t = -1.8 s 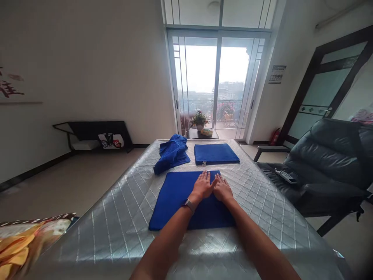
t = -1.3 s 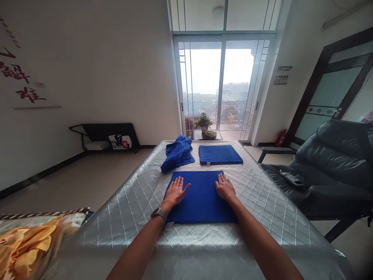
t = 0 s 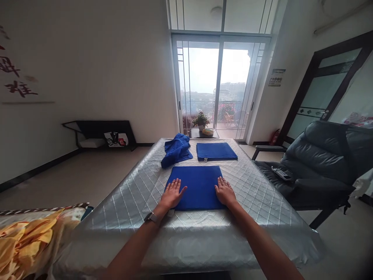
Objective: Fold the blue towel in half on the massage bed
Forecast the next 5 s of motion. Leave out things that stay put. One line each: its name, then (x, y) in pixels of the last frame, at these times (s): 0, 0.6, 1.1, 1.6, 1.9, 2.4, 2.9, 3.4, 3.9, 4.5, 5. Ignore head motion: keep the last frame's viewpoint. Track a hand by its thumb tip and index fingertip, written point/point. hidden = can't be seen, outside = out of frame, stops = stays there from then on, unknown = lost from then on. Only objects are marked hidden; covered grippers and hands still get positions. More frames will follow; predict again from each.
left hand: (186, 188)/(181, 181) (191, 189)/(185, 179) (204, 199)/(200, 188) (183, 202)/(174, 189) (184, 203)/(173, 190) (185, 203)/(174, 189) (188, 197)/(177, 187) (212, 186)/(207, 179) (181, 187)/(173, 180) (182, 187)/(174, 179) (212, 179)/(207, 173)
right hand: (216, 186)/(219, 179) (216, 196)/(218, 187) (216, 196)/(218, 187) (216, 196)/(219, 186) (216, 196)/(218, 186) (216, 190)/(218, 182) (214, 186)/(217, 178) (214, 186)/(217, 178) (214, 186)/(217, 178) (213, 176)/(216, 170) (214, 178)/(217, 172)

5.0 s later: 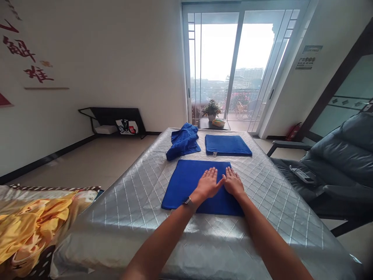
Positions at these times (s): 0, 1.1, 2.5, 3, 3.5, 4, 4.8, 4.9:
left hand: (222, 178)/(216, 170) (188, 171)/(179, 165) (193, 166)/(187, 160) (193, 166)/(187, 159) (231, 176)/(224, 169) (188, 175)/(180, 168) (228, 195)/(222, 183) (220, 196)/(214, 183)
right hand: (224, 176)/(227, 169) (222, 168)/(225, 162) (222, 168)/(225, 163) (222, 174)/(226, 167) (223, 175)/(225, 167) (223, 173)/(226, 166) (224, 188)/(227, 178) (224, 188)/(227, 178)

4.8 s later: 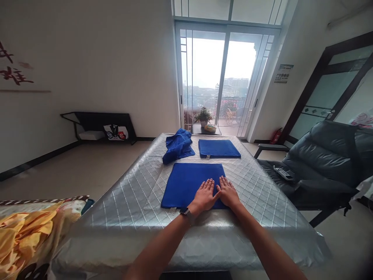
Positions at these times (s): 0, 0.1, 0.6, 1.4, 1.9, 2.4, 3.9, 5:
left hand: (221, 192)/(216, 182) (214, 193)/(208, 182) (184, 196)/(177, 185) (208, 200)/(203, 188) (183, 200)/(176, 188) (183, 200)/(176, 188) unknown
right hand: (217, 186)/(220, 178) (217, 186)/(220, 178) (218, 188)/(220, 179) (216, 198)/(219, 188) stops

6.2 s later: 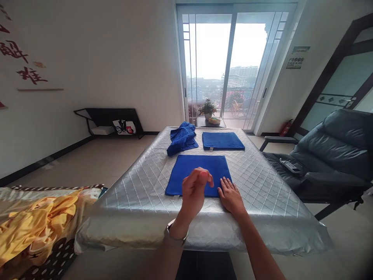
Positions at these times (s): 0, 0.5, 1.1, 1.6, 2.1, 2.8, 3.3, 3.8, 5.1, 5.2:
left hand: (208, 172)/(212, 179) (209, 189)/(208, 179) (180, 189)/(177, 180) (177, 189)/(179, 190) (200, 181)/(200, 182) (192, 178)/(188, 170) (185, 180)/(179, 171) unknown

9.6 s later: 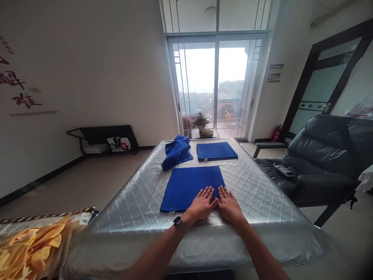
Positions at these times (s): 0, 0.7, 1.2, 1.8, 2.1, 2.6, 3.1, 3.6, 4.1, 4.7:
flat blue towel: (195, 187) (195, 187) (195, 187) (195, 187) (196, 186) (196, 184) (198, 187) (216, 213) (216, 138) (215, 149)
left hand: (216, 200)/(214, 189) (177, 205)/(176, 194) (176, 211)/(176, 208) (177, 210)/(176, 211) (175, 210)/(176, 207) (169, 207)/(173, 203) (161, 206)/(164, 198) (158, 177)/(160, 168) (195, 118)/(194, 119) (202, 158)/(203, 158)
right hand: (216, 199)/(218, 188) (216, 198)/(219, 188) (217, 202)/(214, 200) (219, 204)/(217, 207) (218, 197)/(217, 197) (221, 196)/(216, 195) (235, 191)/(229, 187) (277, 180)/(267, 165) (238, 118)/(238, 119) (233, 155)/(232, 155)

